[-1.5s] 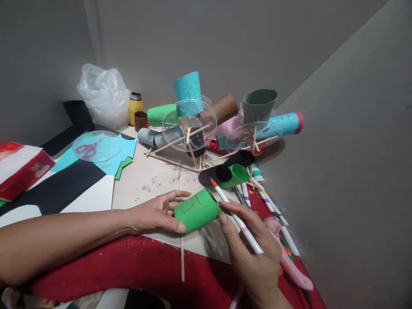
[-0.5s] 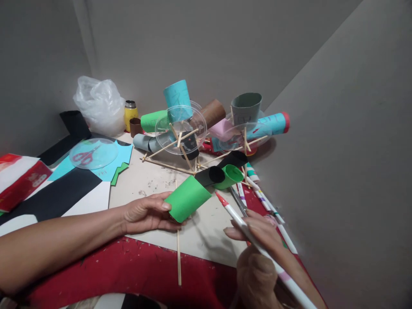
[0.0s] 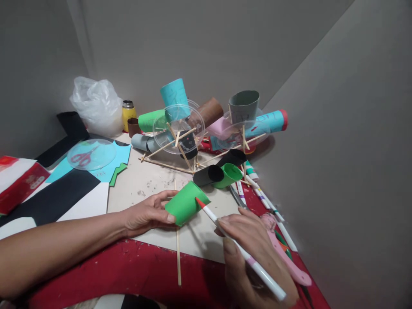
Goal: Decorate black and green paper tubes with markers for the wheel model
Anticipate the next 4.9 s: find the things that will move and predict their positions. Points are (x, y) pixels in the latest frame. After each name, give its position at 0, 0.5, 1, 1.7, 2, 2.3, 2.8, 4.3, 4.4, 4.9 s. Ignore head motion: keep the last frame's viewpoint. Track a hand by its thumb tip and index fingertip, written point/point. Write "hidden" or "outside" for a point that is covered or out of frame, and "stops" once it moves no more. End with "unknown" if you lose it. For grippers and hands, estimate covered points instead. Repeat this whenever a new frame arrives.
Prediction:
white marker with red tip: (238, 246) (238, 247) (237, 245) (233, 244) (234, 246) (228, 247) (231, 245) (223, 246) (220, 247) (238, 253)
right hand: (226, 239)/(220, 228) (225, 237)/(218, 229) (223, 235)/(217, 227) (223, 234)/(216, 227) (224, 235)/(217, 230) (220, 234)/(211, 231) (221, 234)/(213, 230) (217, 235)/(207, 233) (214, 236)/(204, 233) (225, 239)/(215, 237)

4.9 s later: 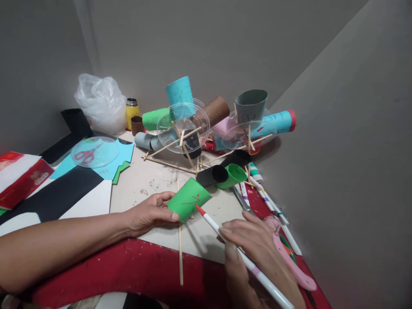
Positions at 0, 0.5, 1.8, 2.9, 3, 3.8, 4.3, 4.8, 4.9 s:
green paper tube with red drawings: (189, 200) (189, 200) (188, 199) (194, 216) (195, 218) (187, 208) (186, 205) stops
white marker with red tip: (243, 256) (237, 250) (222, 256) (228, 216) (228, 218) (248, 237) (228, 250) (228, 247) (231, 248)
left hand: (182, 220)/(186, 203) (183, 220)/(187, 202) (181, 218)/(188, 202) (179, 231)/(191, 214) (181, 238)/(191, 207) (190, 235)/(186, 190) (189, 233)/(184, 190) (188, 231)/(183, 190) (188, 230)/(183, 190)
right hand: (230, 241)/(220, 239) (227, 236)/(218, 235) (215, 239)/(205, 243) (216, 221)/(214, 204) (216, 222)/(213, 205) (230, 237)/(233, 222) (219, 242)/(211, 235) (220, 240)/(209, 233) (222, 238)/(212, 232)

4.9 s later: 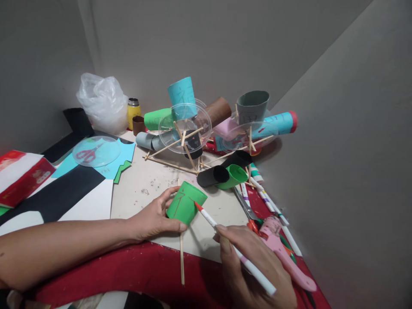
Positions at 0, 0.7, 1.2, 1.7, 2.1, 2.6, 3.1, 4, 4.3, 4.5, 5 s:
white marker with red tip: (234, 247) (239, 243) (232, 252) (224, 246) (230, 246) (236, 245) (220, 251) (220, 250) (218, 246) (223, 246) (229, 246)
right hand: (224, 238)/(215, 232) (227, 234)/(223, 227) (223, 242)/(218, 236) (218, 238)/(209, 234) (222, 236)/(216, 233) (226, 234)/(221, 232) (215, 242)/(205, 237) (214, 243)/(205, 238) (213, 240)/(204, 236) (216, 238)/(208, 236) (222, 237)/(215, 236)

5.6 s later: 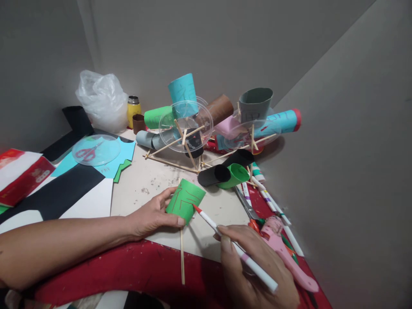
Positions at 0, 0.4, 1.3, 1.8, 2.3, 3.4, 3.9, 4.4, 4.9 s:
white marker with red tip: (234, 246) (236, 245) (232, 252) (233, 254) (221, 251) (229, 246) (230, 255) (218, 252) (227, 255)
right hand: (225, 236)/(219, 234) (225, 236)/(221, 231) (225, 238)/(216, 241) (226, 239)/(218, 244) (214, 241)/(205, 242) (222, 237)/(213, 235) (221, 238)/(213, 243) (212, 241)/(202, 242) (220, 239)/(211, 245)

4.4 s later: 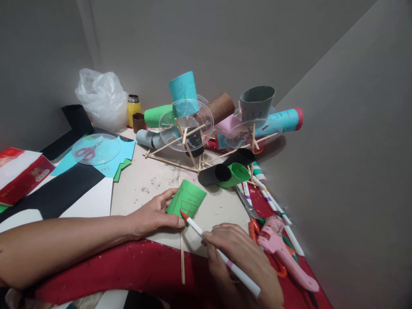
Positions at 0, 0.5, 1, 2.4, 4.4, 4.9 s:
green paper tube with red drawings: (187, 203) (186, 202) (184, 201) (188, 208) (80, 133) (80, 134)
white marker with red tip: (220, 252) (228, 255) (235, 252) (241, 224) hidden hidden
left hand: (189, 225)/(189, 193) (188, 223)/(189, 194) (189, 219)/(189, 196) (188, 237)/(189, 193) (94, 142)/(57, 118) (169, 201)/(165, 169)
right hand: (213, 241)/(203, 242) (221, 239)/(212, 245) (227, 239)/(219, 240) (223, 228)/(221, 213) unknown

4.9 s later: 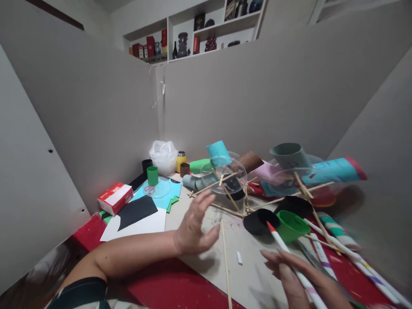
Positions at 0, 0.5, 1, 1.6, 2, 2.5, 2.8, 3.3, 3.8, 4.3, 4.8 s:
white marker with red tip: hidden hidden (315, 246) (316, 245) (285, 225) (280, 227) (286, 237) (262, 256) (265, 248) (269, 246) (271, 244)
black paper tube: (260, 221) (260, 221) (260, 221) (260, 221) (260, 221) (259, 216) (249, 225) (231, 243) (233, 244) (234, 244) (237, 246)
left hand: (214, 225)/(211, 195) (229, 249)/(234, 216) (228, 248)/(243, 231) (238, 275)/(262, 269) (238, 280)/(253, 278) (235, 272)/(252, 265) (228, 241)/(228, 212) (241, 270)/(239, 223) (246, 271)/(247, 246) stops

